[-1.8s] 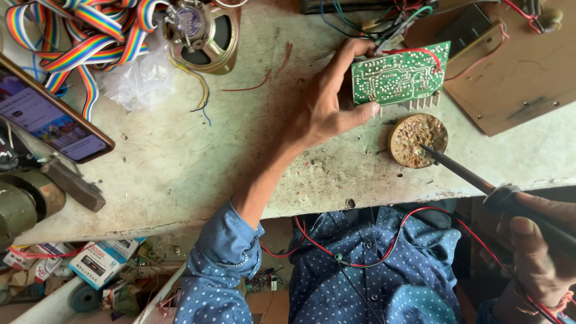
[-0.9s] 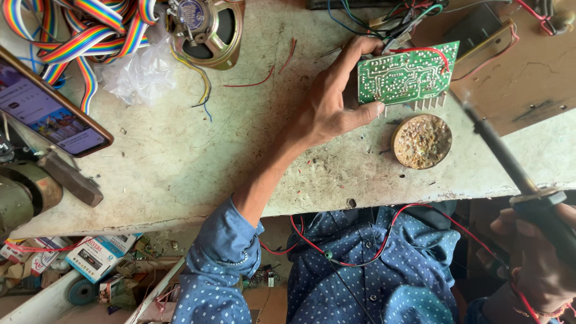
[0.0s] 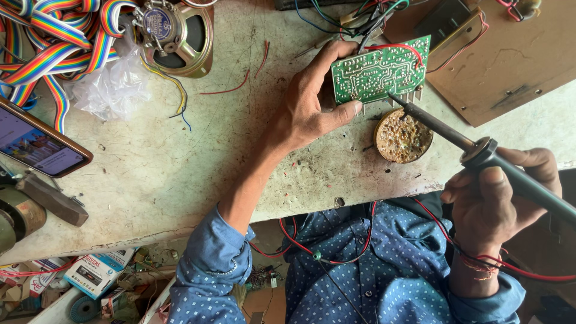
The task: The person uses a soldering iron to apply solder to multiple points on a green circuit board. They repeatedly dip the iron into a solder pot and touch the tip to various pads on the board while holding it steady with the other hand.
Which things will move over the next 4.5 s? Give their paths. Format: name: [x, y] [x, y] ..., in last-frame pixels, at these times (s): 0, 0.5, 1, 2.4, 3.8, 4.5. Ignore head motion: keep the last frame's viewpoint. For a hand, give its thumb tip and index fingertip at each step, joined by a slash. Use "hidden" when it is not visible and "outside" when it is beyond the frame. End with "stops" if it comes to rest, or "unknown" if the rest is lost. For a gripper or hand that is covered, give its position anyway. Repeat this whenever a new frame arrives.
soldering iron: [480, 153] [474, 146] [467, 147] [464, 152] [490, 144] [506, 176]
right hand: [499, 177]/[505, 175] [494, 161]/[492, 159] [484, 162]/[484, 159] [472, 170]/[490, 160] [505, 160]/[509, 150] [539, 176]/[536, 188]

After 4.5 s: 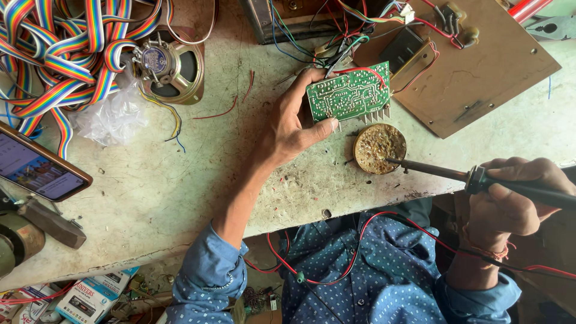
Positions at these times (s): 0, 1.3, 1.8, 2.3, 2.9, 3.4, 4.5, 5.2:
soldering iron: [476, 179] [453, 146] [443, 142] [430, 158] [410, 174] [405, 172] [417, 169] [406, 174]
right hand: [503, 178]/[503, 189] [485, 147]/[477, 144] [470, 147]/[464, 146] [447, 170]/[458, 157] [409, 183]/[435, 175] [403, 181]/[426, 181] [425, 183]/[434, 177] [407, 188]/[424, 183]

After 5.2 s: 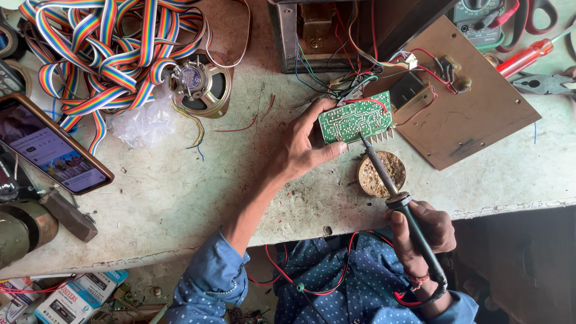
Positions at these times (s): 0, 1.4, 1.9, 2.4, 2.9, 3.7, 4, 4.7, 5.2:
soldering iron: [398, 201] [454, 225] [448, 219] [441, 219] [443, 218] [439, 176] [435, 177] [429, 179] [429, 179]
right hand: [398, 214]/[413, 211] [480, 228]/[476, 235] [470, 225]/[474, 226] [460, 225]/[464, 222] [463, 223]/[468, 221] [467, 182]/[462, 178] [459, 183]/[455, 180] [445, 188]/[449, 185] [448, 190]/[447, 185]

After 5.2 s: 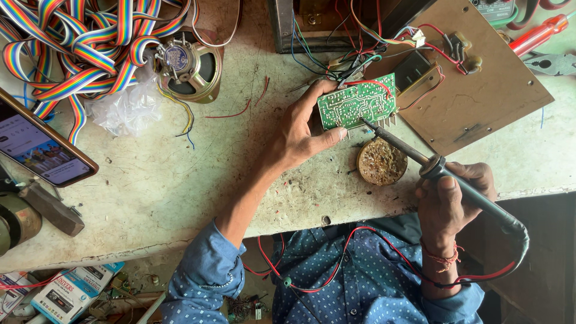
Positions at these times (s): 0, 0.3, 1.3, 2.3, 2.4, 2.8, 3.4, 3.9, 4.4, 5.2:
soldering iron: [433, 167] [438, 167] [427, 171] [470, 205] [467, 205] [461, 204] [463, 204] [451, 168] [437, 161] [412, 181]
right hand: [452, 180]/[452, 174] [458, 182]/[456, 174] [443, 183]/[446, 177] [501, 206]/[526, 206] [494, 210]/[516, 209] [483, 207]/[488, 208] [487, 207]/[497, 205] [482, 177]/[474, 172] [466, 175]/[455, 165] [416, 191]/[428, 183]

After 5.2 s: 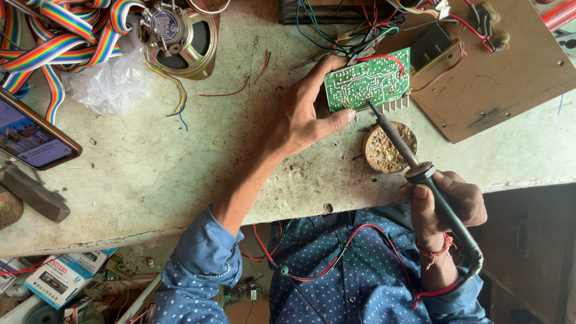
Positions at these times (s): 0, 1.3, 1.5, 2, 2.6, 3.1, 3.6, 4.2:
soldering iron: [420, 173] [426, 171] [427, 172] [426, 172] [428, 172] [433, 174] [458, 196] [457, 178]
right hand: [425, 184]/[437, 175] [438, 190]/[450, 174] [438, 191]/[452, 175] [438, 190]/[449, 176] [441, 191]/[451, 177] [452, 187]/[461, 185] [486, 201]/[490, 203] [486, 189]/[495, 185]

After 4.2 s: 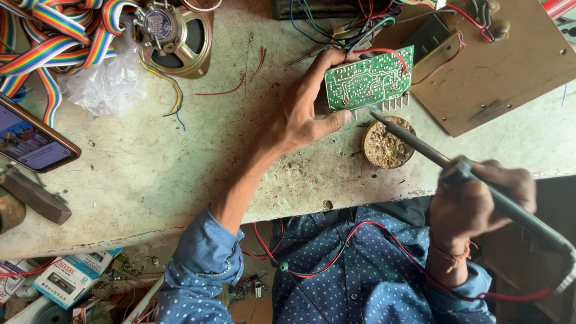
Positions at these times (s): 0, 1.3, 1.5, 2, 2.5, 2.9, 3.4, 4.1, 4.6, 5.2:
soldering iron: [457, 171] [408, 177] [407, 178] [412, 176] [419, 171] [428, 155] [434, 140] [448, 138] [456, 118] [458, 79]
left hand: [349, 118]/[351, 61] [342, 117]/[351, 58] [341, 116]/[352, 58] [343, 115]/[350, 57] [345, 116]/[350, 61] [341, 119]/[349, 60] [340, 118]/[348, 58] [342, 116]/[350, 59] [347, 115]/[354, 54] [342, 115]/[352, 49]
right hand: [487, 182]/[497, 177] [402, 191]/[418, 184] [399, 194]/[415, 187] [403, 191]/[424, 184] [421, 183]/[438, 171] [438, 174]/[452, 156] [455, 152]/[454, 146] [478, 150]/[474, 138] [495, 124]/[491, 121] [498, 81]/[509, 71]

